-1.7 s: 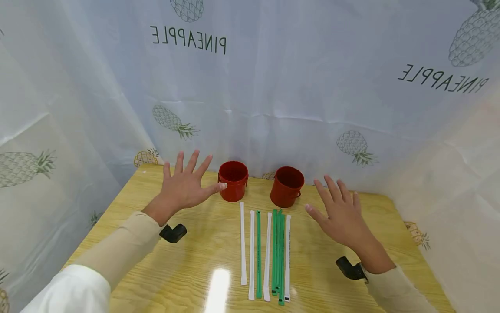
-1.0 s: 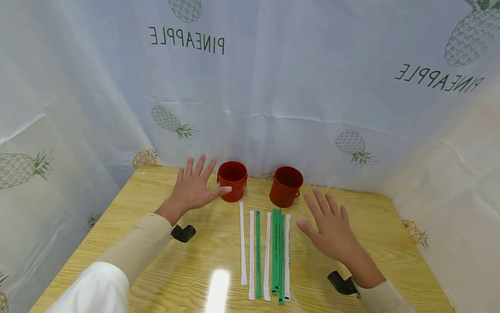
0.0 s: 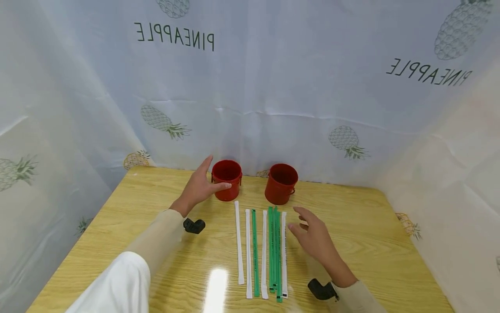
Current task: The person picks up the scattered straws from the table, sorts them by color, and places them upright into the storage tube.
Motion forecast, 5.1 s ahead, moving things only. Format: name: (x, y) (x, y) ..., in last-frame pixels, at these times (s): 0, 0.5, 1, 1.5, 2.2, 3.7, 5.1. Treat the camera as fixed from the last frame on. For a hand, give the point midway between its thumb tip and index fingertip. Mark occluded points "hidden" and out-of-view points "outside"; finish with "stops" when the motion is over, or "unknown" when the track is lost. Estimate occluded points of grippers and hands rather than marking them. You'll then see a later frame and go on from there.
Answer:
white paper-wrapped straw: (284, 254) (284, 254) (289, 254) (292, 262) (284, 205) (215, 175) (215, 175)
right hand: (292, 218) (287, 216) (288, 223) (289, 225) (299, 165) (257, 208) (259, 210)

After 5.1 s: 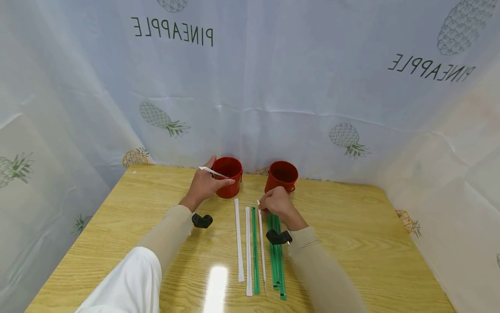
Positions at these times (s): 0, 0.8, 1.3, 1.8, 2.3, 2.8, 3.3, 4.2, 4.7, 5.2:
white paper-wrapped straw: (262, 243) (255, 144) (244, 162) (244, 167) stops
white paper-wrapped straw: (248, 250) (248, 250) (248, 250) (248, 250) (249, 253) (251, 256) (247, 204) (246, 165) stops
right hand: (259, 208) (281, 119) (254, 148) (252, 198) (247, 217) (249, 216) (264, 165) (255, 164) (237, 200) (236, 209)

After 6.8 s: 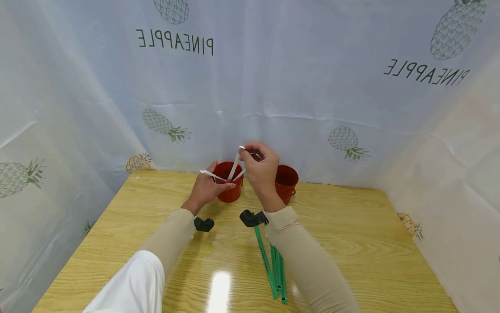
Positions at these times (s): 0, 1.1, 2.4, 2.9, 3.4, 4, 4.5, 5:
green wrapped straw: (281, 260) (281, 260) (281, 260) (316, 263) (314, 265) (330, 193) (321, 151) (315, 159)
left hand: (224, 172) (218, 179) (276, 173) (279, 173) (282, 175) stops
right hand: (239, 148) (277, 195) (282, 217) (288, 224) (291, 223) (321, 155) (325, 121) (329, 137)

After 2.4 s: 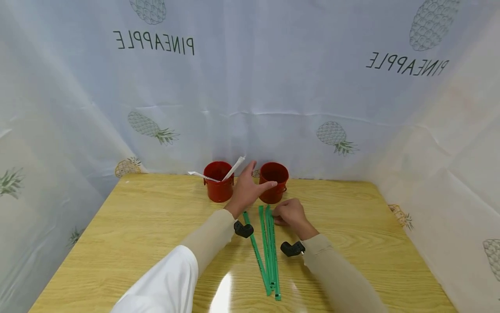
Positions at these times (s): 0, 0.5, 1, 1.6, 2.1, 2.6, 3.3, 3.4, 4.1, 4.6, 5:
green wrapped straw: (275, 256) (288, 260) (290, 261) (301, 189) (295, 148) (297, 156) (289, 161) stops
left hand: (264, 171) (268, 171) (270, 172) stops
right hand: (273, 214) (278, 221) (281, 220) (307, 151) (308, 117) (314, 133) (300, 168) (294, 178) (269, 215) (271, 220) (270, 222)

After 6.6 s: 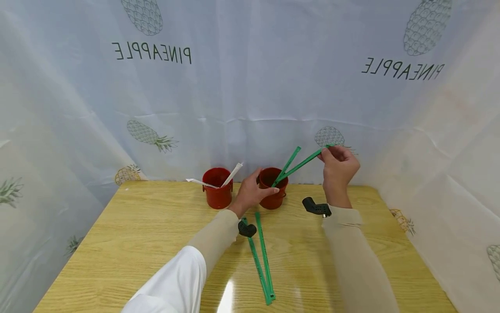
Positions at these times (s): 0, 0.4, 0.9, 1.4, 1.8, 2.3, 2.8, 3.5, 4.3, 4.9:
green wrapped straw: (302, 163) (295, 169) (289, 173) (286, 167) stops
green wrapped straw: (264, 255) (264, 255) (264, 255) (264, 255) (264, 255) (264, 252) (273, 259) (285, 237) (308, 160) (297, 168)
right hand: (327, 147) (311, 156) (300, 162) (297, 176) (273, 214) (261, 226) (266, 227) (294, 200) (333, 142) (309, 154)

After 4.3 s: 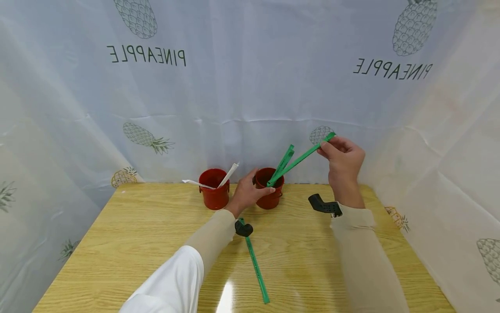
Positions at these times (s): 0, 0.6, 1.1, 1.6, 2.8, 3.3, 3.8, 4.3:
green wrapped straw: (302, 159) (291, 167) (287, 171) stops
green wrapped straw: (254, 260) (254, 260) (254, 260) (254, 260) (272, 260) (283, 210) (307, 162) (302, 164)
right hand: (327, 141) (304, 153) (295, 163) (281, 197) (265, 231) (295, 182) (330, 146) (319, 151)

